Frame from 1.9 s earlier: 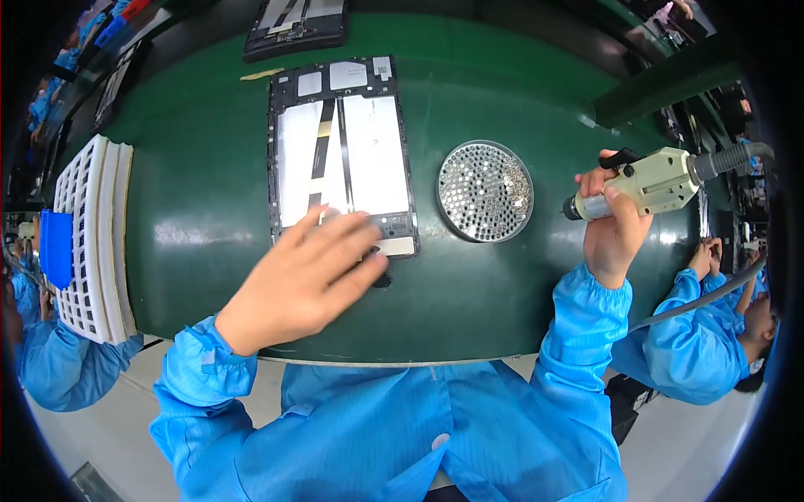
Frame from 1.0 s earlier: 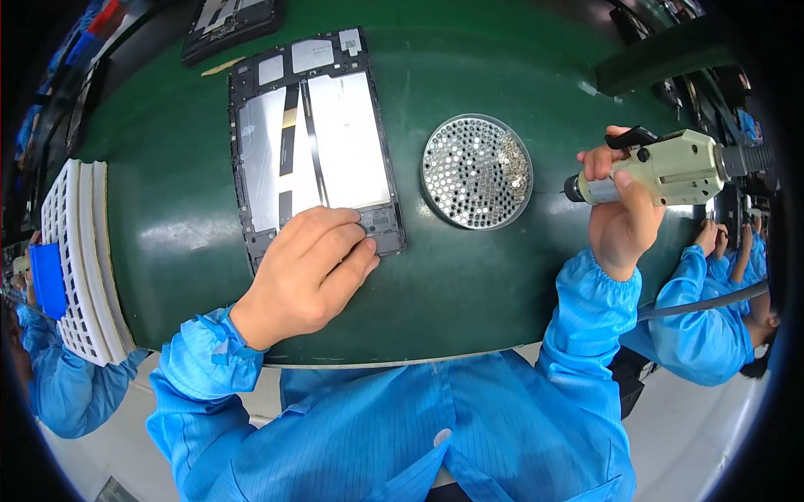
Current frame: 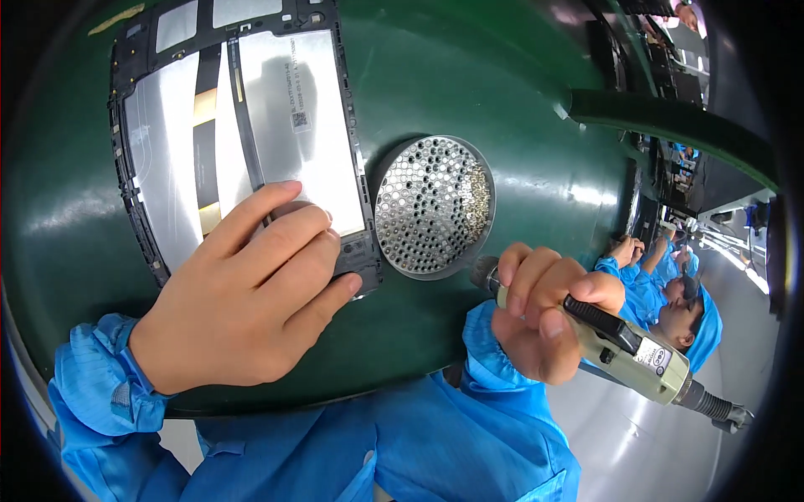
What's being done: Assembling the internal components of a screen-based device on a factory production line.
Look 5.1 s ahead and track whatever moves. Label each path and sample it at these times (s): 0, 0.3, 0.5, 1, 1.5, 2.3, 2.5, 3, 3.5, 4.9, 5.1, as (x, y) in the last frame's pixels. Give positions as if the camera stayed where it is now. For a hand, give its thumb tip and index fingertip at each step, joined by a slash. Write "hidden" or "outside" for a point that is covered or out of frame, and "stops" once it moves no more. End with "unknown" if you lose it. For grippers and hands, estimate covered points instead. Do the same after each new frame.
pale green electric screwdriver: (616, 346) (608, 337) (607, 337) (582, 420) (532, 415) (617, 350) (609, 351) (600, 342) (608, 403) (638, 336) (628, 292)
open tablet with ribbon cables: (239, 132) (238, 135) (238, 138) (226, 146) (229, 145) (217, 148) (223, 146) (224, 144) (212, 154) (210, 174) (243, 170)
left hand: (302, 307)/(337, 284) (308, 308)/(339, 281) (311, 311)/(342, 282) (317, 307)/(335, 278) (337, 300)/(334, 273) (314, 312)/(328, 285) (306, 315)/(325, 286) (302, 316)/(328, 286) (281, 324)/(293, 299) (317, 305)/(326, 288) (309, 288)/(316, 285)
right hand: (552, 328)/(591, 284) (540, 321)/(577, 276) (540, 321)/(576, 274) (527, 411)/(593, 368) (467, 412)/(538, 367) (568, 338)/(623, 286) (545, 321)/(596, 282) (535, 314)/(582, 273) (572, 392)/(636, 345) (580, 302)/(630, 264) (590, 264)/(620, 234)

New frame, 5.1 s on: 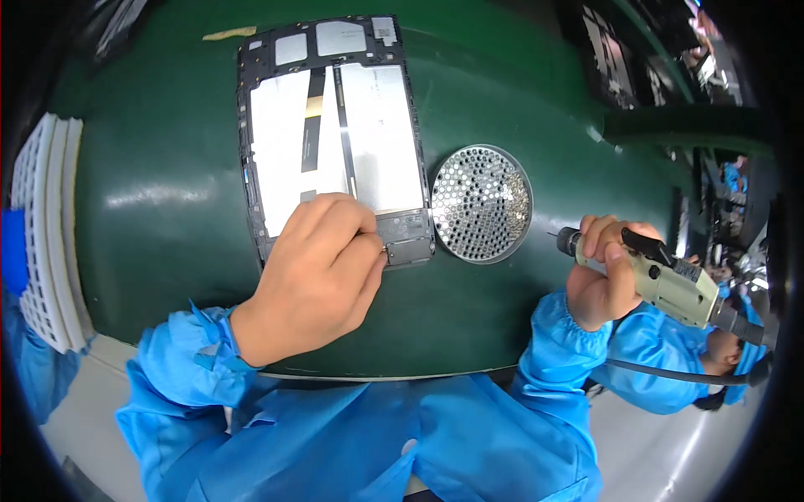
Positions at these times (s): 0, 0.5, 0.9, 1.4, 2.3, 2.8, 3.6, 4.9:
pale green electric screwdriver: (653, 276) (642, 282) (642, 279) (638, 275) (648, 270) (642, 259) (630, 269) (672, 271)
open tablet with ribbon cables: (333, 141) (367, 142) (375, 141) (369, 141) (351, 131) outside outside outside
left hand: (368, 263)/(374, 253) (350, 261)/(362, 247) (359, 265)/(375, 246) (356, 263)/(368, 249) (324, 272)/(334, 237) (325, 16)/outside (415, 119)/(346, 137) (415, 166)/(365, 157)
right hand: (614, 251)/(639, 220) (606, 256)/(632, 230) (603, 252)/(628, 223) (604, 249)/(624, 222) (610, 241)/(633, 219) (599, 231)/(621, 214) (577, 254)/(608, 209) (634, 238)/(660, 200)

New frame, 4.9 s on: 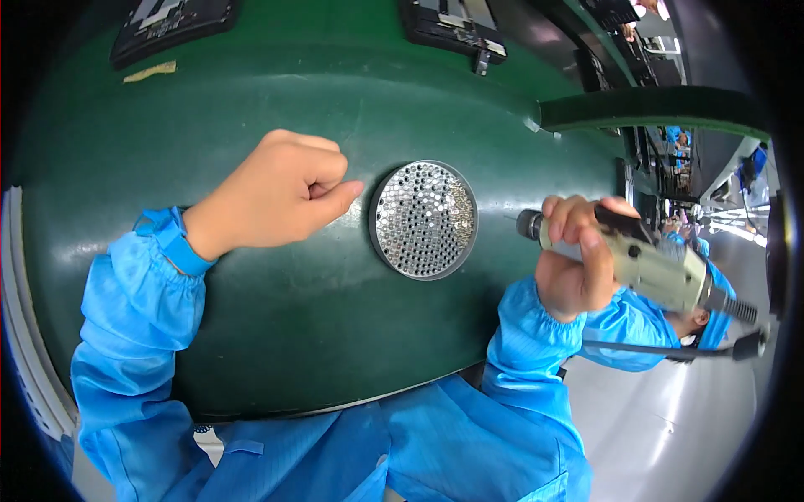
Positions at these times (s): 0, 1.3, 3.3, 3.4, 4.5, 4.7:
pale green electric screwdriver: (634, 264) (611, 239) (599, 214) (598, 213) (597, 215) (602, 219)
open tablet with ribbon cables: (452, 18) (452, 18) (309, 224) (307, 224) (313, 233) (310, 227)
left hand: (350, 192)/(297, 192) (332, 178)/(297, 188) (236, 312)/(277, 258) (237, 318)/(278, 261) (315, 319)/(333, 305) (323, 326)/(337, 312)
right hand: (592, 237)/(616, 194) (555, 212)/(574, 191) (546, 197)/(562, 174) (548, 196)/(563, 173) (550, 199)/(562, 175) (552, 201)/(565, 176)

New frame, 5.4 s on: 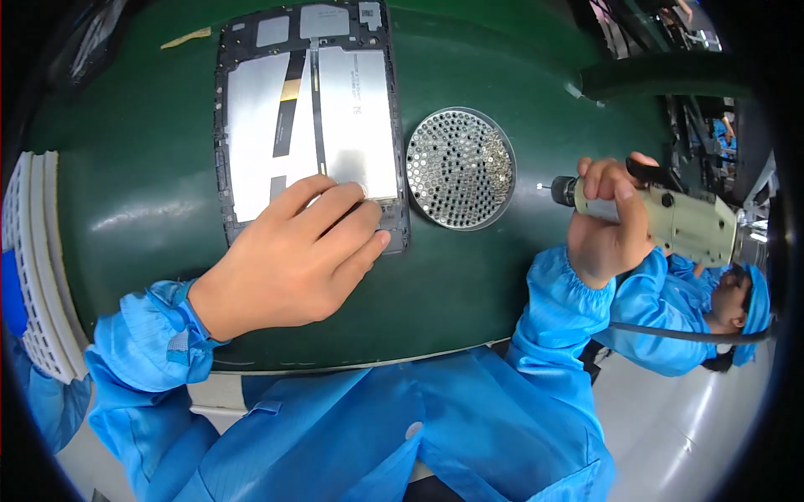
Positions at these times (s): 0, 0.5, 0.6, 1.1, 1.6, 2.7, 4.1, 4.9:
pale green electric screwdriver: (666, 218) (477, 256) (437, 245) (413, 227) (591, 232) (590, 164) (295, 220) (654, 217)
left hand: (351, 260)/(373, 235) (364, 264)/(385, 234) (371, 261)/(385, 230) (378, 254)/(378, 214) (363, 256)/(377, 227) (351, 252)/(372, 228) (348, 255)/(350, 235) (341, 249)/(340, 236)
right hand: (623, 188)/(632, 149) (477, 324)/(530, 236) (458, 319)/(506, 229) (440, 295)/(472, 221) (583, 260)/(624, 183) (545, 186)/(577, 129) (367, 292)/(391, 215) (614, 205)/(635, 162)

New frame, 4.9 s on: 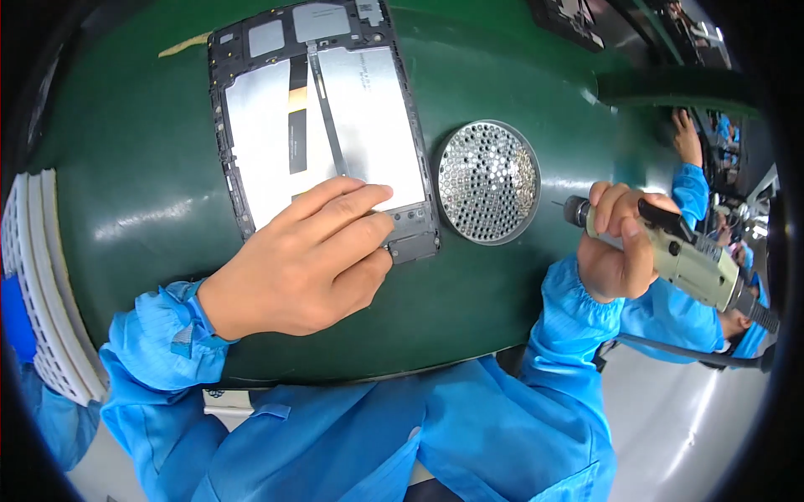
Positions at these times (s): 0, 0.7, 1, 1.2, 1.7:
pale green electric screwdriver: (672, 251) (681, 261) (672, 221) (663, 215) (665, 156)
open tablet with ribbon cables: (322, 132) (325, 130) outside outside outside
left hand: (367, 270)/(367, 259) (333, 282)/(355, 258) (305, 82)/(326, 51) outside outside
right hand: (634, 229)/(656, 188) (631, 217)/(648, 182) (619, 196)/(633, 170) (610, 183)/(626, 166) (641, 224)/(687, 215)

